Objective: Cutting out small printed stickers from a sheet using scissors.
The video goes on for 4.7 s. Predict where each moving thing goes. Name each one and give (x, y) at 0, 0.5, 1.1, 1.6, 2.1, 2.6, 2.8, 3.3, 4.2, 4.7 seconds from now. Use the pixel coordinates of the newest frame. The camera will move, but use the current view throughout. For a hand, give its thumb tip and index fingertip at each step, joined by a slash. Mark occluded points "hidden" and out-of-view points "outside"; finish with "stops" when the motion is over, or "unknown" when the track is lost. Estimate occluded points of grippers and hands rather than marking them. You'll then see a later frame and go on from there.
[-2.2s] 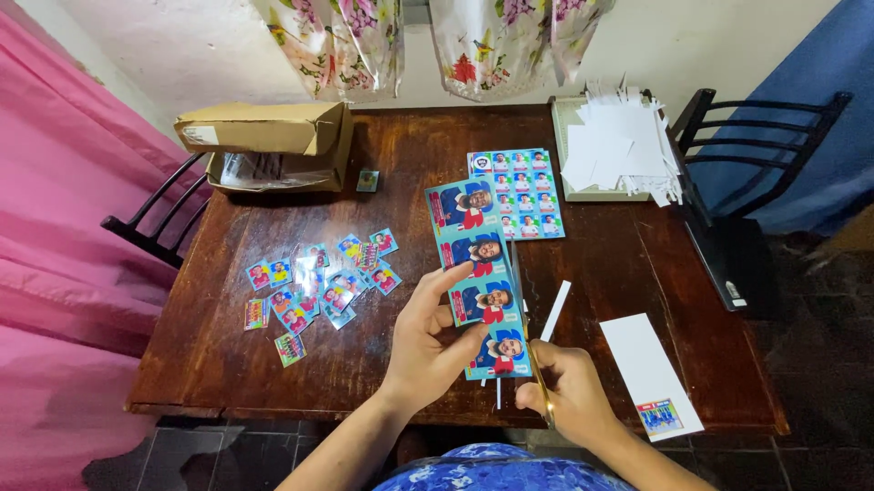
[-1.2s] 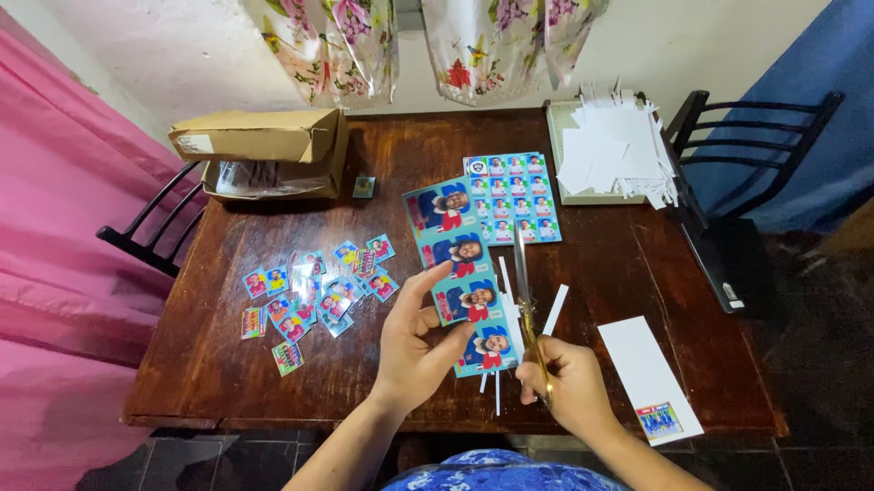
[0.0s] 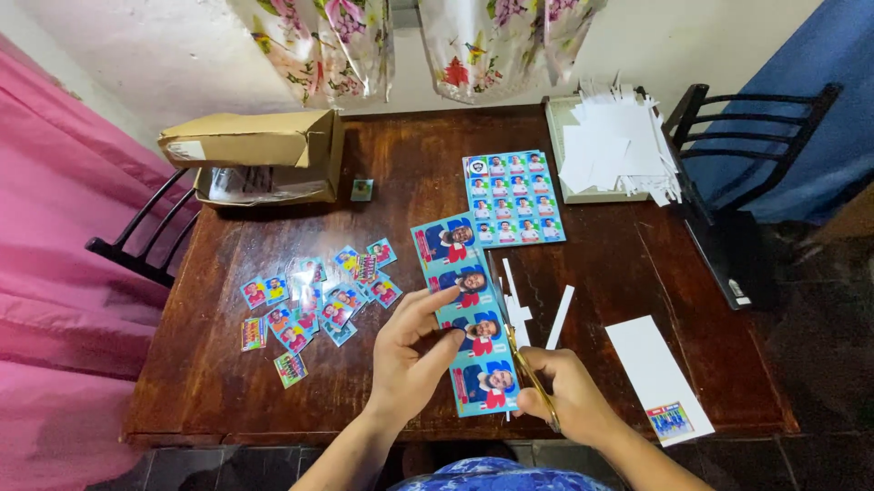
gold-handled scissors: (513, 341) (521, 344) (519, 348) (518, 351) (515, 353) (522, 292) (510, 272) (515, 310) (496, 306) (404, 375)
strip of blue player stickers: (466, 316) (476, 326) (468, 325) (468, 319) (464, 321) (470, 339) (459, 348) (387, 353) (355, 310) (297, 325)
left hand: (459, 335)/(457, 292) (467, 346)/(469, 300) (466, 348)/(465, 297) (465, 348)/(463, 297) (463, 350)/(458, 300) (457, 358)/(462, 317) (446, 366)/(455, 325) (380, 357)/(387, 334) (352, 327)/(346, 315) (310, 331)/(320, 318)
right hand: (524, 397)/(508, 391) (523, 402)/(504, 377) (512, 403)/(513, 390) (507, 397)/(514, 390) (494, 397)/(512, 398) (490, 350)/(503, 339) (482, 315)/(490, 315) (542, 320)/(512, 344) (485, 355)/(492, 350) (410, 436)/(431, 421)

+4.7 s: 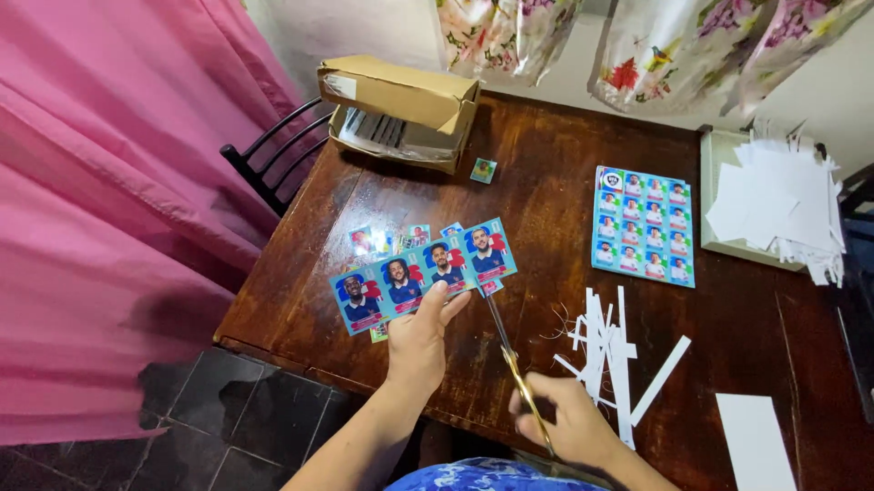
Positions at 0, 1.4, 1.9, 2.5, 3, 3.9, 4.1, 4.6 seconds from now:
gold-handled scissors: (511, 357) (483, 327) (484, 327) (463, 316) (454, 303) (470, 330) (454, 330) (436, 312)
strip of blue player stickers: (425, 277) (421, 281) (422, 280) (391, 287) (380, 283) (379, 274) (389, 271) (397, 272)
left hand: (438, 287)/(446, 277) (432, 291)/(445, 283) (435, 290)/(446, 282) (420, 288)/(436, 284) (405, 285)/(414, 281) (375, 286)/(380, 267) (383, 283)/(388, 266) (388, 285)/(393, 267)
right hand: (514, 420)/(523, 410) (478, 383)/(491, 392) (479, 385)/(491, 392) (457, 364)/(470, 376) (446, 338)/(458, 351) (468, 384)/(478, 380) (456, 386)/(467, 378) (436, 363)/(451, 364)

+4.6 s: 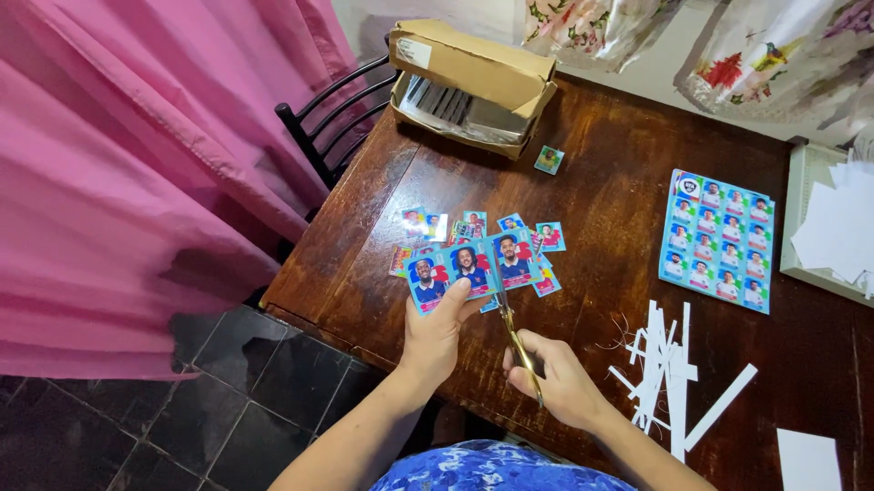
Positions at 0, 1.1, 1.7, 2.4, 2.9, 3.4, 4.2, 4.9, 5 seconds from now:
gold-handled scissors: (507, 315) (493, 311) (492, 285) (498, 348) (488, 328) (485, 329) (485, 326) (481, 341) (481, 343)
strip of blue player stickers: (471, 269) (441, 274) (429, 285) (431, 271) (463, 274) (463, 278) (462, 277) (453, 299) (453, 302)
single player sticker: hidden (497, 261) (454, 249) stops
left hand: (462, 281)/(466, 262) (453, 279)/(455, 264) (441, 294)/(446, 282) (414, 282)/(422, 272) (441, 282)/(448, 277) (443, 288)/(448, 287) (444, 286)/(448, 282) (439, 267)/(438, 261) (446, 280)/(443, 276)
right hand: (509, 371)/(514, 370) (492, 359)/(504, 369) (484, 321)/(485, 328) (504, 403)/(509, 391) (487, 386)/(498, 375) (488, 385)/(498, 379) (488, 375)/(499, 384) (487, 394)/(503, 395) (490, 400)/(507, 400)

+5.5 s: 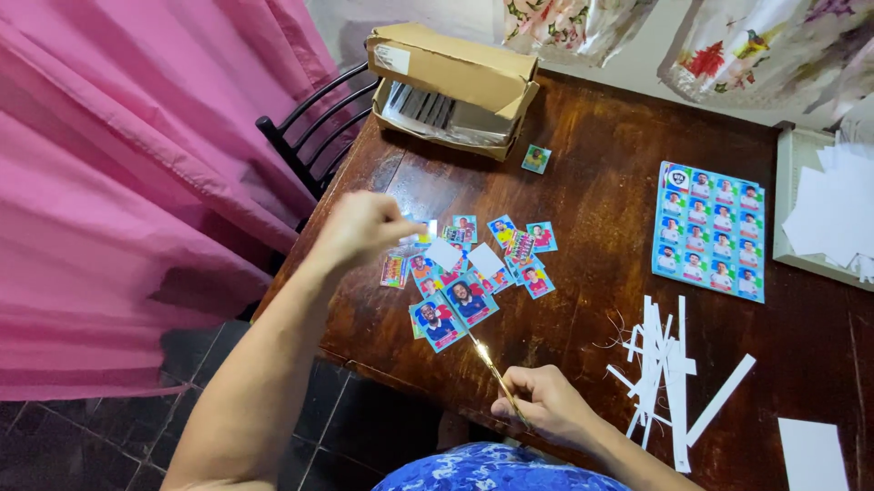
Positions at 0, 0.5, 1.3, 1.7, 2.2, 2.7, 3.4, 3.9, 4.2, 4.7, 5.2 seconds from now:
gold-handled scissors: (482, 352) (477, 357) (512, 389) (587, 407) (603, 423) (603, 417) (612, 420) (623, 431) (628, 431) (634, 439) (644, 450)
strip of blue player stickers: (453, 311) (449, 317) (381, 294) (361, 305) hidden hidden hidden hidden hidden hidden hidden
single player sticker: (444, 254) (444, 254) (444, 254) (444, 254) (444, 254) (450, 250) (446, 236) (450, 210) hidden hidden hidden
single player sticker: (485, 261) (485, 261) (485, 261) (485, 261) (485, 261) (485, 261) (485, 261) (485, 261) (485, 261) (493, 262) (491, 212)
left hand: (421, 232)/(399, 231) (379, 257)/(350, 258) (364, 298)/(386, 280) (363, 290)/(370, 281) (429, 237)/(440, 221) (433, 252)/(452, 235) (441, 221)/(452, 220) (435, 205)/(453, 192) (477, 267)/(501, 242) (483, 257)/(487, 250) (501, 249)/(519, 251)
right hand: (494, 407)/(513, 406) (490, 412)/(511, 411) (524, 443)/(540, 445) (593, 456)/(606, 469) (600, 478)/(611, 489) (606, 465)/(611, 479) (617, 472)/(627, 487) (621, 481)/outside (621, 480)/outside (628, 487)/outside outside

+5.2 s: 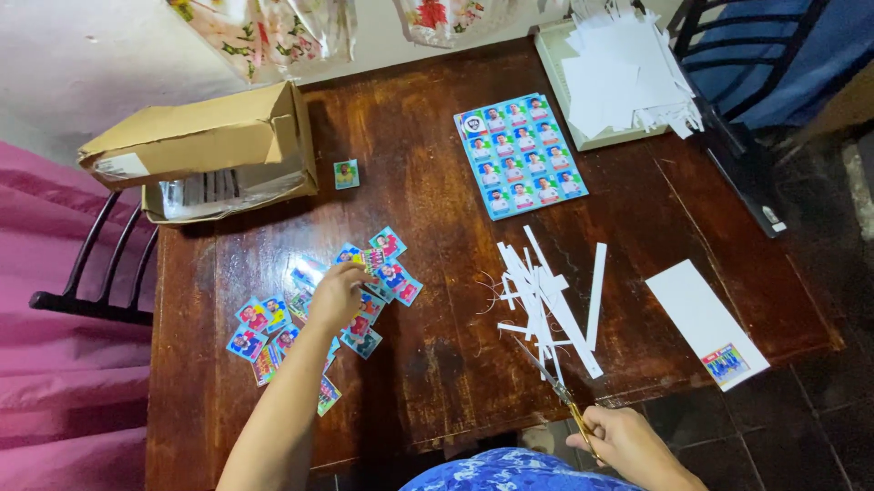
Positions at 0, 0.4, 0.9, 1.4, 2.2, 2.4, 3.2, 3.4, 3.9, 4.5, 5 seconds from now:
gold-handled scissors: (561, 391) (604, 371) (773, 376) (781, 329) (728, 257) (647, 366) (628, 329) (632, 327) (636, 325) (638, 325) (621, 320)
long white paper sheet: (706, 323) (706, 323) (706, 323) (693, 321) (550, 285) (521, 277) (548, 285) (553, 282) stops
left hand: (354, 289)/(371, 281) (466, 321)/(468, 317) (506, 394)/(504, 388) (557, 399)/(549, 396) (566, 303)/(559, 285) (548, 291)/(542, 263) (572, 297)/(574, 277) (575, 297)/(577, 280) stops
right hand: (572, 439)/(598, 444) (599, 418)/(612, 428) (728, 375)/(733, 390) (731, 356)/(742, 356) (717, 333)/(706, 321) (674, 431)/(659, 408) (668, 405)/(643, 393) (670, 404)/(643, 390) (679, 406)/(651, 391) (684, 403)/(652, 390) (639, 392)/(644, 392)

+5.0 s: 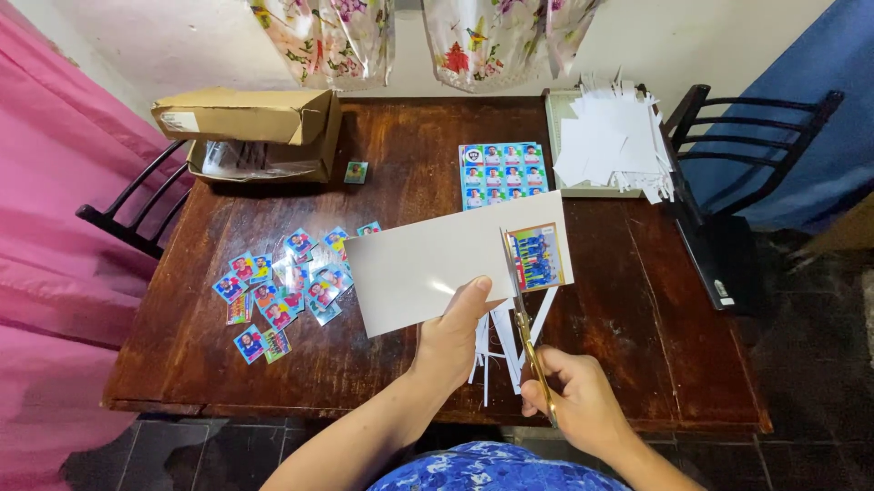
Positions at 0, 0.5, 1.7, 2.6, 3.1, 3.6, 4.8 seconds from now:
gold-handled scissors: (523, 322) (525, 324) (562, 381) (649, 319) (706, 179) (626, 345) (548, 353)
long white paper sheet: (457, 262) (462, 264) (529, 331) (588, 315) (624, 156) (615, 147) (615, 147)
team photo sticker with white margin: hidden hidden hidden (575, 367) (575, 367) (575, 367) (524, 328)
left hand: (479, 285)/(499, 279) (484, 286)/(500, 278) (540, 353)/(550, 354) (529, 395)/(524, 397) (424, 435)/(424, 439) (547, 385)/(554, 368) (506, 330)/(507, 323)
right hand: (518, 383)/(529, 389) (518, 384)/(534, 395) (549, 402)/(553, 423) (608, 350)/(616, 347) (662, 184)/(662, 193) (599, 376)/(610, 384) (546, 409)/(547, 400)

